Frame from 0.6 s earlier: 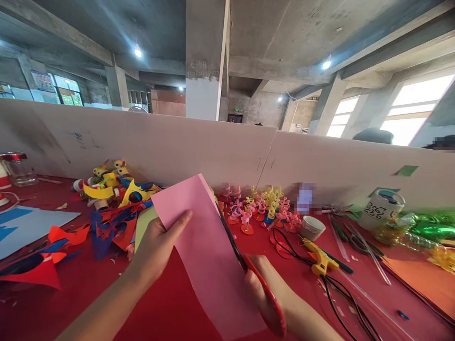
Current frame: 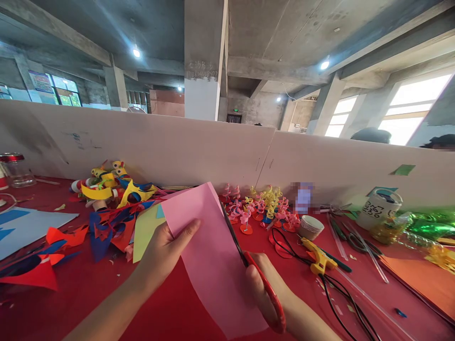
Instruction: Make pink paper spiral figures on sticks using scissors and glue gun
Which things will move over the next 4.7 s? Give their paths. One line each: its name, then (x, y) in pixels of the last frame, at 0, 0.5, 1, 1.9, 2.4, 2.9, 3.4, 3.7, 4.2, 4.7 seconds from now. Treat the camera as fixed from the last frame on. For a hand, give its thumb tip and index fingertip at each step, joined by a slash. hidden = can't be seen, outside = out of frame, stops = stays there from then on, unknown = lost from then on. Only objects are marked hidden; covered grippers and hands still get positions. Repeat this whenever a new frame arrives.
pink paper sheet: (212, 258) (212, 258) (212, 259) (213, 261) (214, 263) (216, 266) (178, 257) (125, 289) (129, 285) (129, 285)
red and yellow handled scissors: (246, 262) (245, 263) (243, 259) (246, 259) (247, 258) (245, 258) (241, 263) (233, 281) (269, 246) (283, 221)
right hand: (252, 269)/(249, 285) (244, 265)/(253, 281) (245, 266)/(253, 281) (250, 263)/(249, 282) (249, 267)/(250, 281) (242, 260)/(250, 281) (242, 265)/(239, 295) (238, 275)/(243, 317) (292, 236)/(278, 280) (284, 229)/(291, 236)

